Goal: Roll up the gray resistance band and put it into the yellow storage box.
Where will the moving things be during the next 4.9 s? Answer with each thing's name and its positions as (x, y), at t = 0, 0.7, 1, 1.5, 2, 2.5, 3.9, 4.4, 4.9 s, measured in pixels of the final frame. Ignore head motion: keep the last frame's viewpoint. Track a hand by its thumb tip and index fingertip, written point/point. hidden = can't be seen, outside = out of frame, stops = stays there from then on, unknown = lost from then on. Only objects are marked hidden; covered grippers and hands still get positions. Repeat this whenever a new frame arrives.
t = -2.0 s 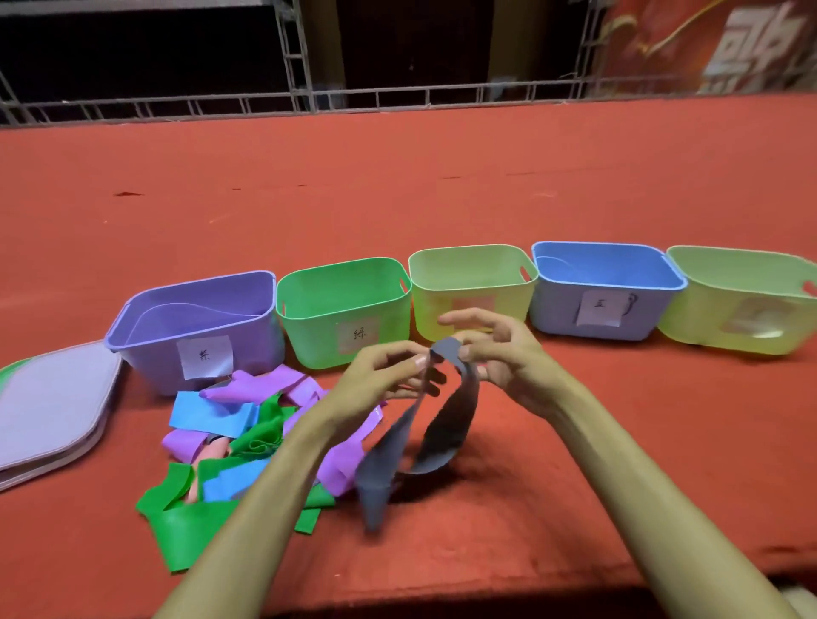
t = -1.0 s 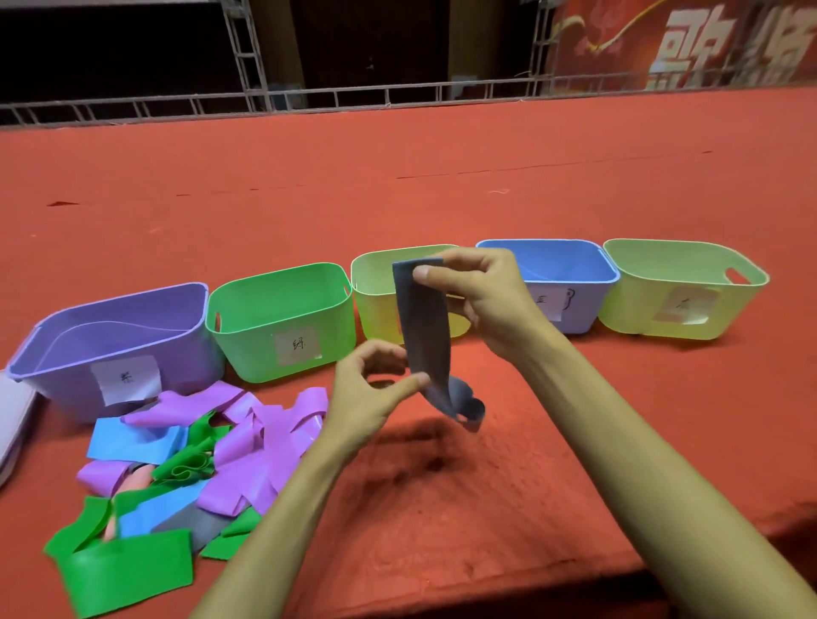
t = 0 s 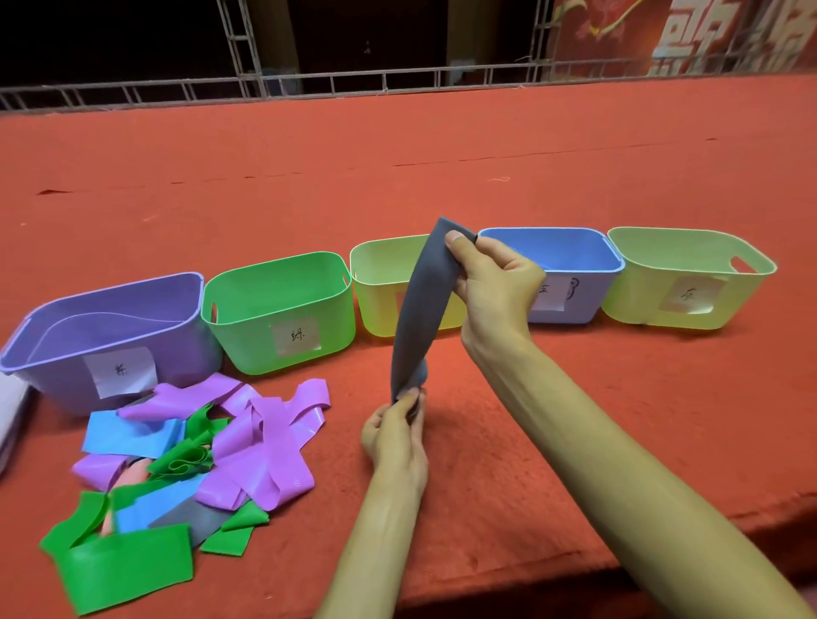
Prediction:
gray resistance band: (421, 306) (440, 322) (452, 343) (448, 421) (444, 437) stops
left hand: (420, 395)/(402, 392) (404, 435)/(417, 420) (441, 457)/(437, 461) (451, 519)/(418, 489) (421, 377)/(421, 375) (429, 332)/(437, 349) (433, 359)/(435, 347) (436, 355)/(430, 345) (433, 360)/(428, 350)
right hand: (445, 241)/(451, 250) (462, 235)/(471, 236) (458, 253)/(465, 251) (440, 333)/(441, 328) (437, 346)/(439, 340) (439, 345)/(436, 337) (440, 359)/(442, 350) stops

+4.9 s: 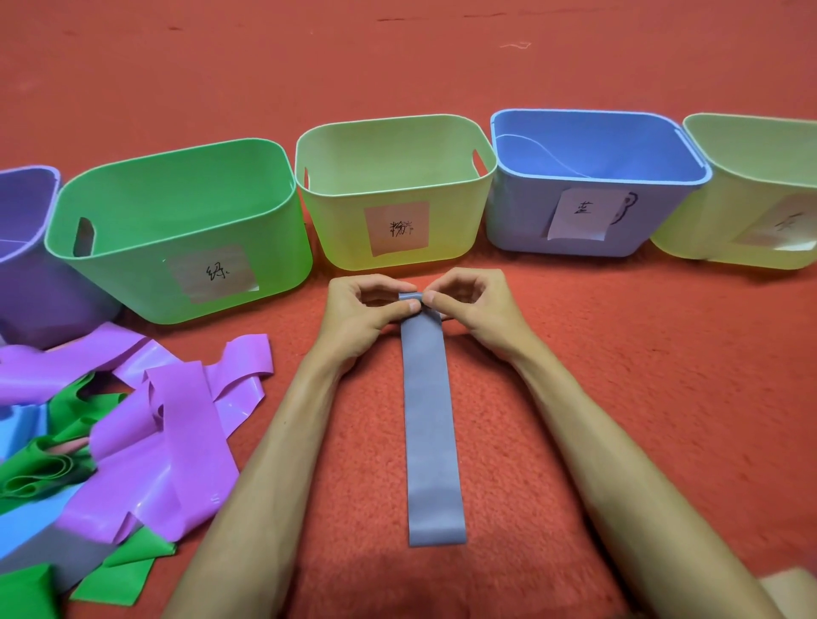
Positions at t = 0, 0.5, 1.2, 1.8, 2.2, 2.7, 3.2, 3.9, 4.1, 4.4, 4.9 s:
gray resistance band: (430, 415) (431, 413) (430, 404) (431, 392) (429, 383) (427, 373) (429, 368) (428, 359) (424, 352) (427, 346) (422, 339)

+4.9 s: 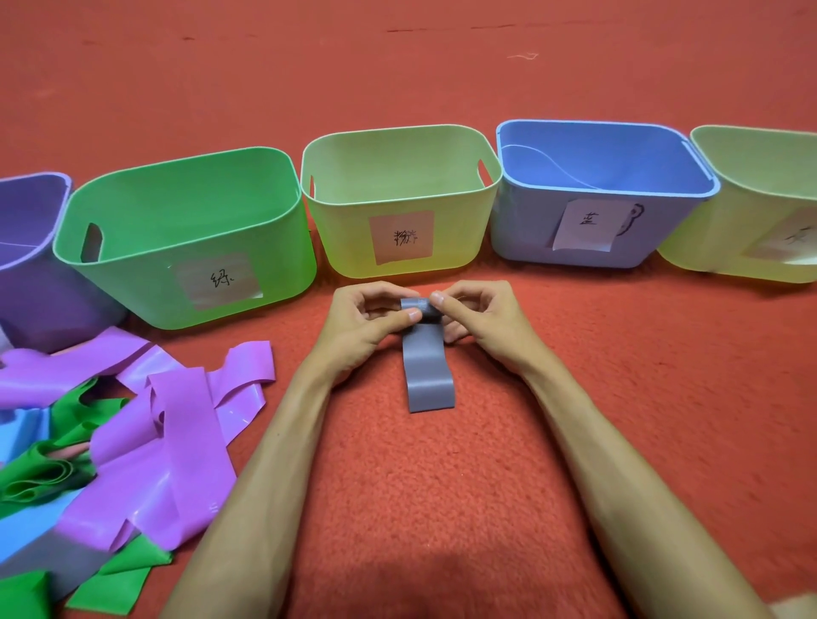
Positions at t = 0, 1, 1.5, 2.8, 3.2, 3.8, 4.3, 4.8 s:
gray resistance band: (425, 348) (431, 333) (426, 328) (424, 306) (429, 309) (531, 252) outside (786, 180)
left hand: (417, 317)/(416, 302) (422, 308)/(422, 302) (419, 321)/(419, 299) (416, 321)/(414, 298) (421, 330)/(414, 308) (526, 279)/(522, 254) (803, 133)/(803, 105) (769, 198)/(775, 161)
right hand: (434, 298)/(432, 307) (442, 302)/(440, 302) (441, 298)/(440, 307) (434, 306)/(433, 291) (430, 328)/(436, 301) (526, 277)/(529, 241) (816, 129)/outside (762, 207)/(779, 186)

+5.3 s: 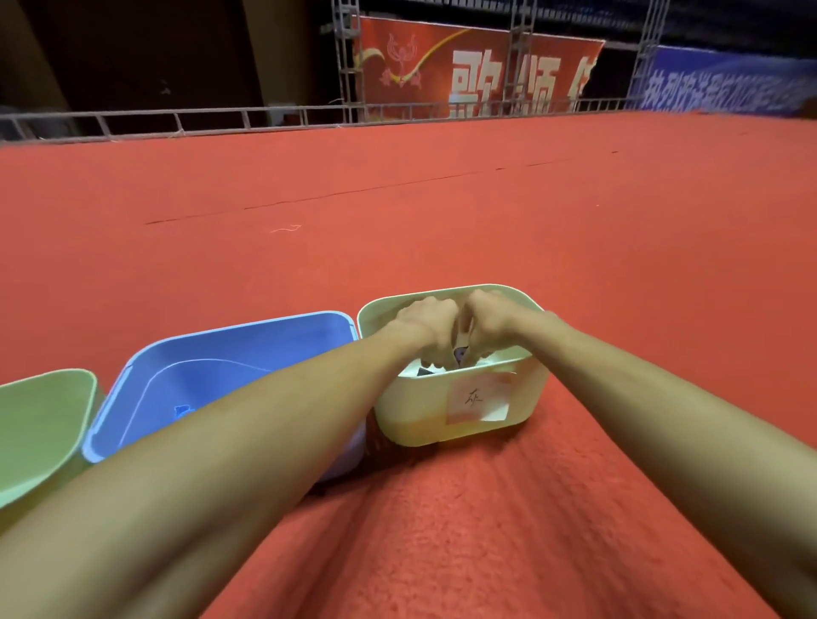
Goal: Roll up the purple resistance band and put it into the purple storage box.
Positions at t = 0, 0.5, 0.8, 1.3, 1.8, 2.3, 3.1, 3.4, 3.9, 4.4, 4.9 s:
gray resistance band: (460, 355) (421, 408) hidden hidden hidden hidden hidden hidden hidden hidden hidden
left hand: (450, 364)/(447, 353) (185, 494)/(163, 518) unknown
right hand: (468, 369)/(469, 345) (180, 469)/(185, 460) outside outside unknown

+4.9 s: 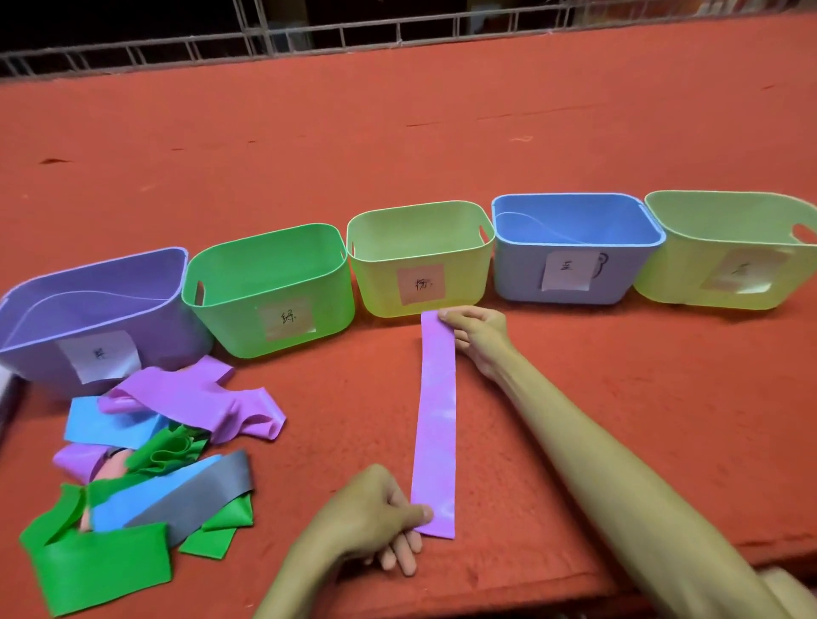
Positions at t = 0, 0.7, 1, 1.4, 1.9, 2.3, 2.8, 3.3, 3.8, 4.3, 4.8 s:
left hand: (429, 508)/(416, 547) (414, 427)/(393, 471) (424, 306)/(431, 327) (431, 315)/(431, 333) (433, 326)/(431, 330) (430, 324)/(431, 330) (430, 334)/(427, 331) (429, 333)/(429, 340) (427, 342)/(427, 332) (429, 340)/(429, 341) (430, 339)/(431, 340)
right hand: (437, 320)/(438, 320) (439, 324)/(443, 319) (441, 325)/(444, 323) (440, 328)/(441, 323) (439, 330)/(437, 328) (443, 330)/(437, 326) (436, 333)/(436, 330) (440, 334)/(439, 331) (440, 331)/(438, 338) (441, 336)/(439, 336) (439, 337)/(437, 337)

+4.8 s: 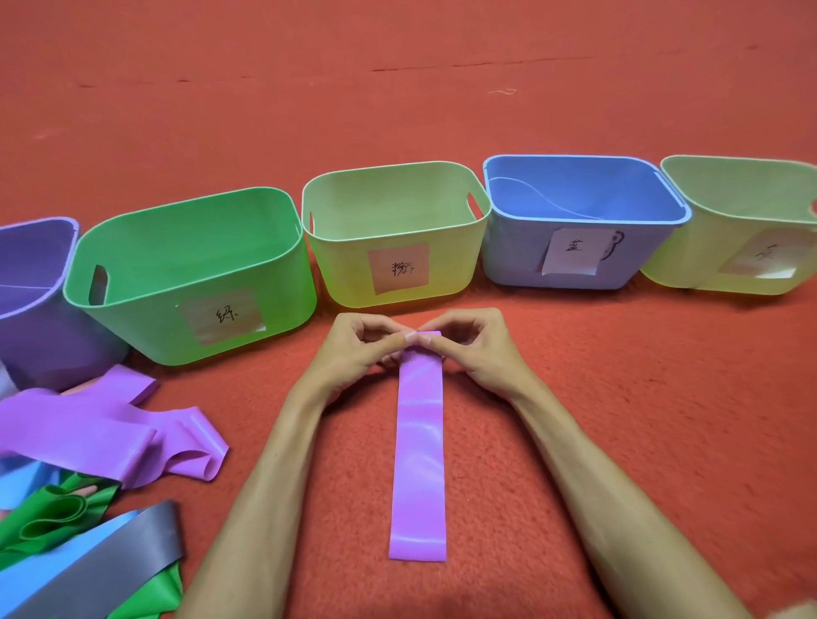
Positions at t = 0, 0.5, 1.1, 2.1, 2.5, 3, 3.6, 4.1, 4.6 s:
purple resistance band: (419, 442) (419, 434) (422, 426) (426, 407) (425, 401) (429, 391) (430, 383) (429, 373) (427, 363)

